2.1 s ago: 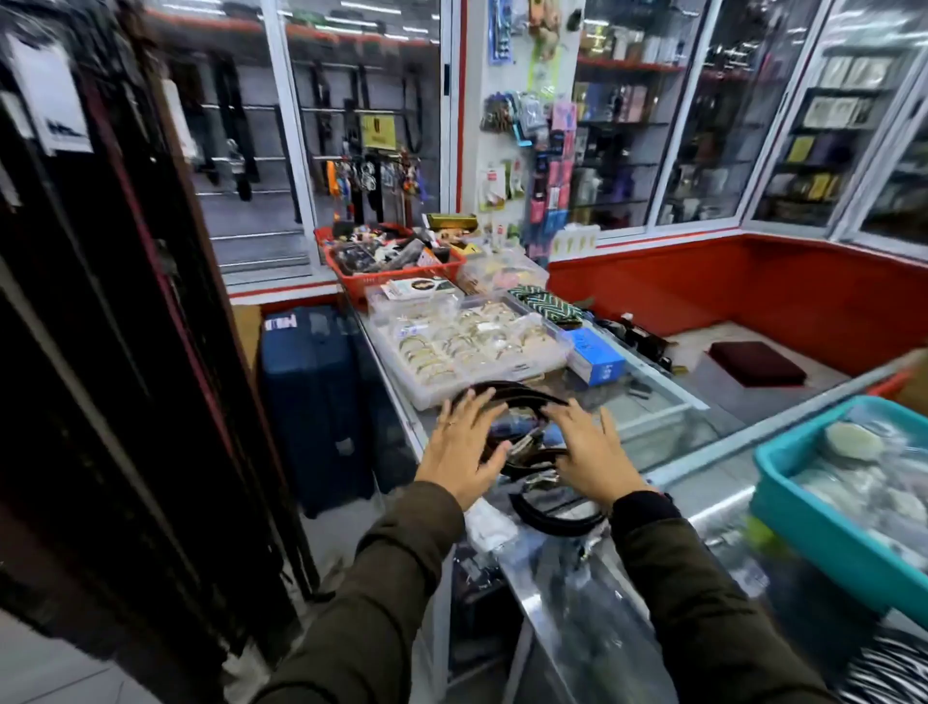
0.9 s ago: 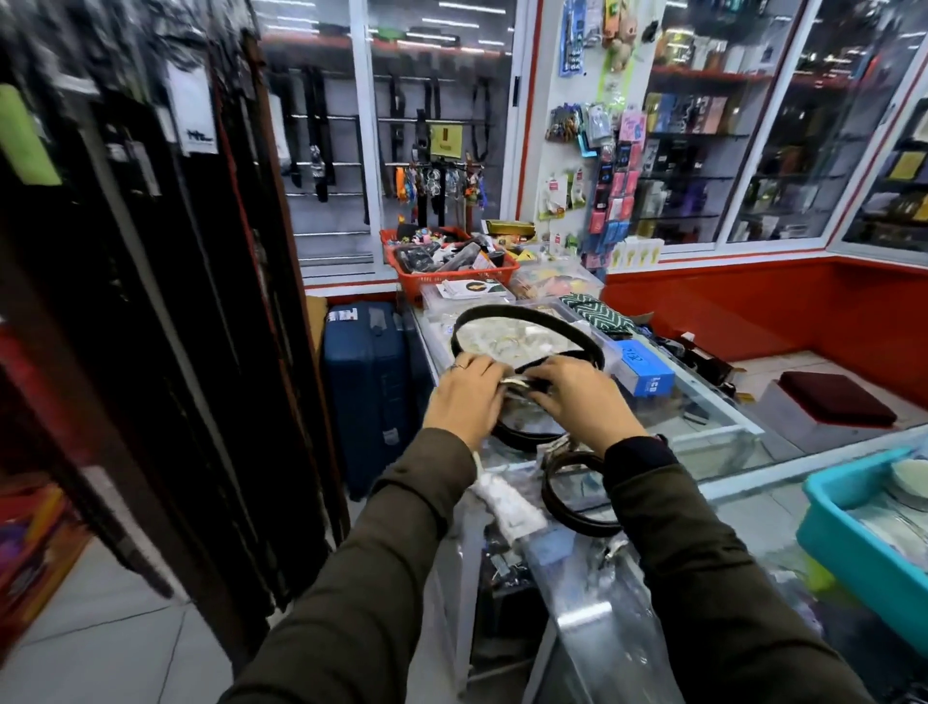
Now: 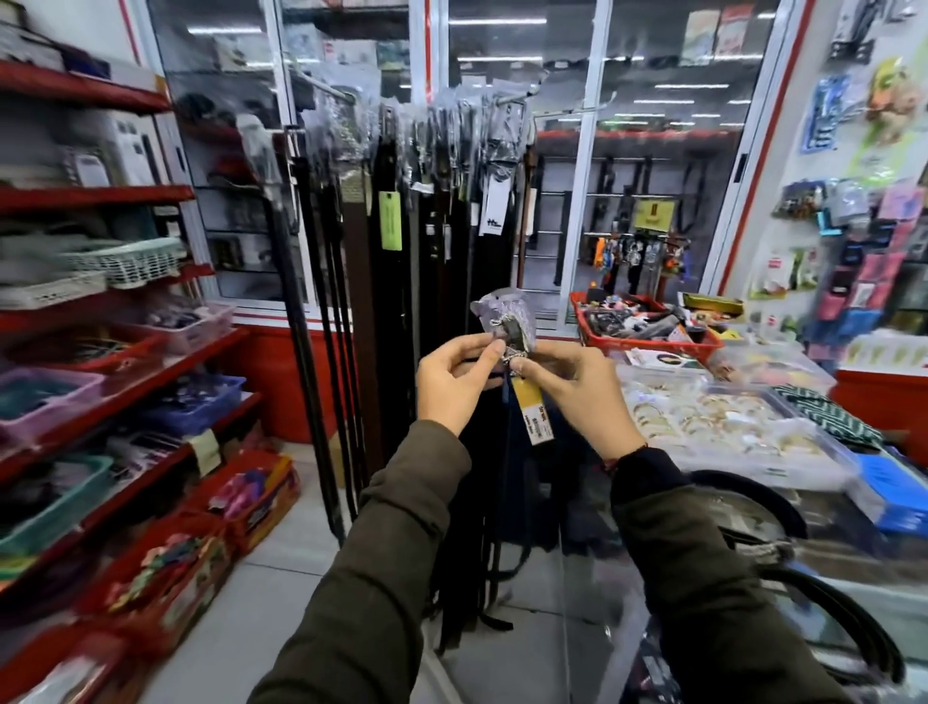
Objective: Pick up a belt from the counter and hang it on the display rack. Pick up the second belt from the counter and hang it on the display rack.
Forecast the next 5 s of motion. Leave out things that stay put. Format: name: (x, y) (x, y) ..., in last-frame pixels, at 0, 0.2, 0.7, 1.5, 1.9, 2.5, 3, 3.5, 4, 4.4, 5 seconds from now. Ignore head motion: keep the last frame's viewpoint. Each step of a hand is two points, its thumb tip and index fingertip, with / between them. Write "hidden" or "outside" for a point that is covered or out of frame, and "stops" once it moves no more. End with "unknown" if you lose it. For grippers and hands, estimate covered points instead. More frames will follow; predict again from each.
dark brown belt with yellow tag: (516, 399) (482, 382) (391, 289) (319, 193) (331, 203) (328, 216) stops
dark belt with silver buckle and yellow tag: (819, 624) (819, 624) (819, 624) (819, 624) (819, 624) (819, 624) (819, 624) (819, 624) (819, 619) (779, 622) (561, 544)
left hand: (497, 348)/(496, 341) (466, 316)/(464, 308) (368, 236)/(368, 218) (290, 122)/(289, 112) (308, 143)/(306, 136) (395, 270)/(381, 218) (526, 396)/(519, 356) (697, 526)/(705, 492) outside/(812, 658) (746, 627)/(747, 619) (550, 504)/(550, 500)
right hand: (513, 361)/(513, 354) (488, 353)/(487, 336) (387, 243)/(394, 236) (314, 128)/(316, 124) (332, 148)/(331, 147) (432, 268)/(439, 226) (564, 397)/(578, 361) (771, 566)/(764, 520) outside/(839, 678) (791, 694)/(783, 665) (556, 525)/(563, 511)

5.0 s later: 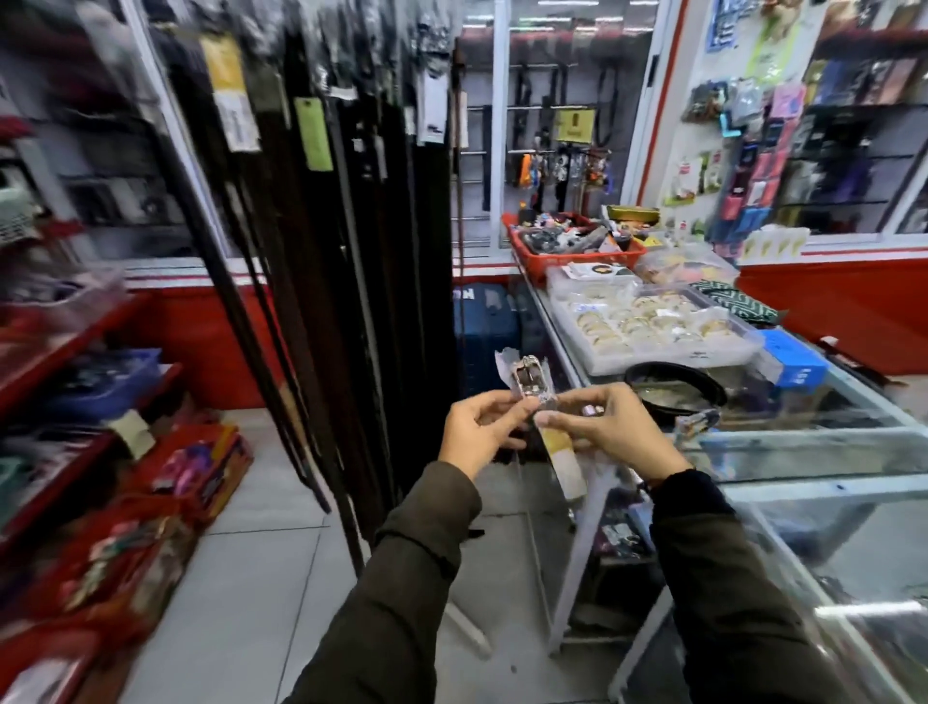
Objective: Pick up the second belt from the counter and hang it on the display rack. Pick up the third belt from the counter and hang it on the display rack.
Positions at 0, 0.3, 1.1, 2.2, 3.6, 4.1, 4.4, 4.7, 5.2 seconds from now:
dark belt with silver buckle and yellow tag: (548, 435) (458, 409) (245, 116) (254, 118) stops
black belt with wrapped buckle: (674, 392) (674, 392) (674, 392) (674, 392) (678, 400) (615, 396) (585, 388) (551, 367) (494, 296)
left hand: (528, 407)/(526, 403) (447, 355)/(443, 345) (185, 4)/outside (354, 206)/(336, 145) (675, 429)/(659, 410) (604, 391)/(606, 376) (559, 351)/(539, 343) (528, 331)/(515, 336) (491, 240)/(483, 234)
right hand: (540, 421)/(540, 410) (466, 379)/(467, 361) (230, 25)/(239, 20) (402, 207)/(407, 160) (705, 427)/(688, 419) (630, 406)/(635, 412) (580, 376)/(581, 378) (540, 331)/(539, 334) (507, 268)/(508, 248)

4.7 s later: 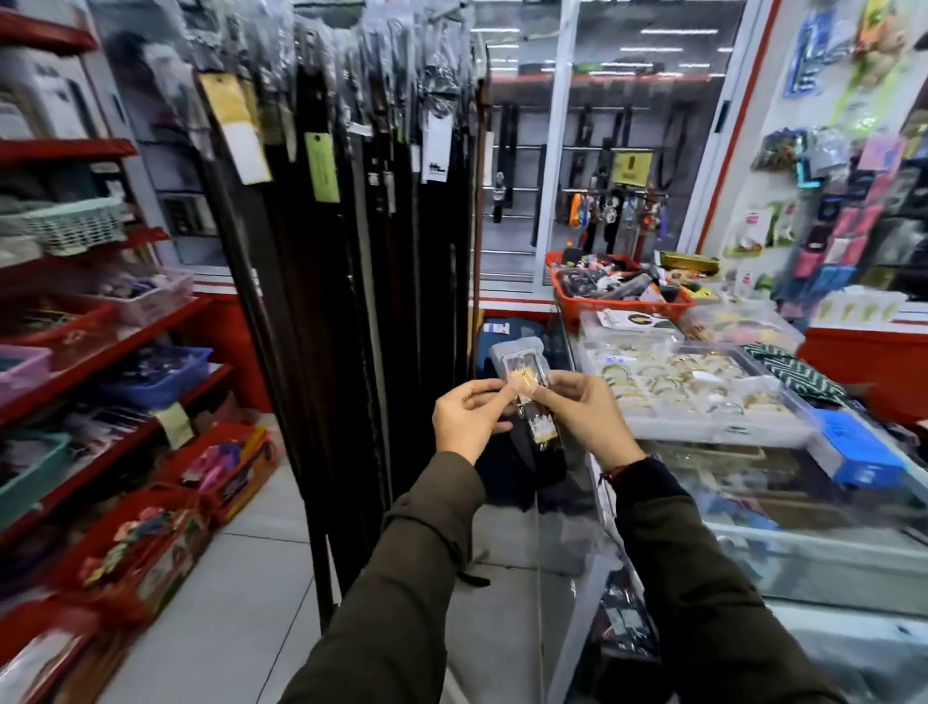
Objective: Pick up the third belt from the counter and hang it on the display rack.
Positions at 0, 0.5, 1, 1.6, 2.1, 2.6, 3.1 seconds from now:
black belt with wrapped buckle: (539, 427) (481, 342) (474, 175) (480, 121) (457, 134) stops
left hand: (515, 385)/(504, 388) (473, 285)/(466, 278) (454, 137)/(451, 125) (459, 53)/(455, 49) (464, 82)/(451, 33) (458, 115)/(447, 57) (327, 120)/(306, 47)
right hand: (524, 388)/(522, 391) (490, 317)/(495, 295) (488, 137)/(501, 116) (493, 60)/(497, 48) (490, 110)/(509, 59) (467, 162)/(470, 85) (398, 145)/(423, 68)

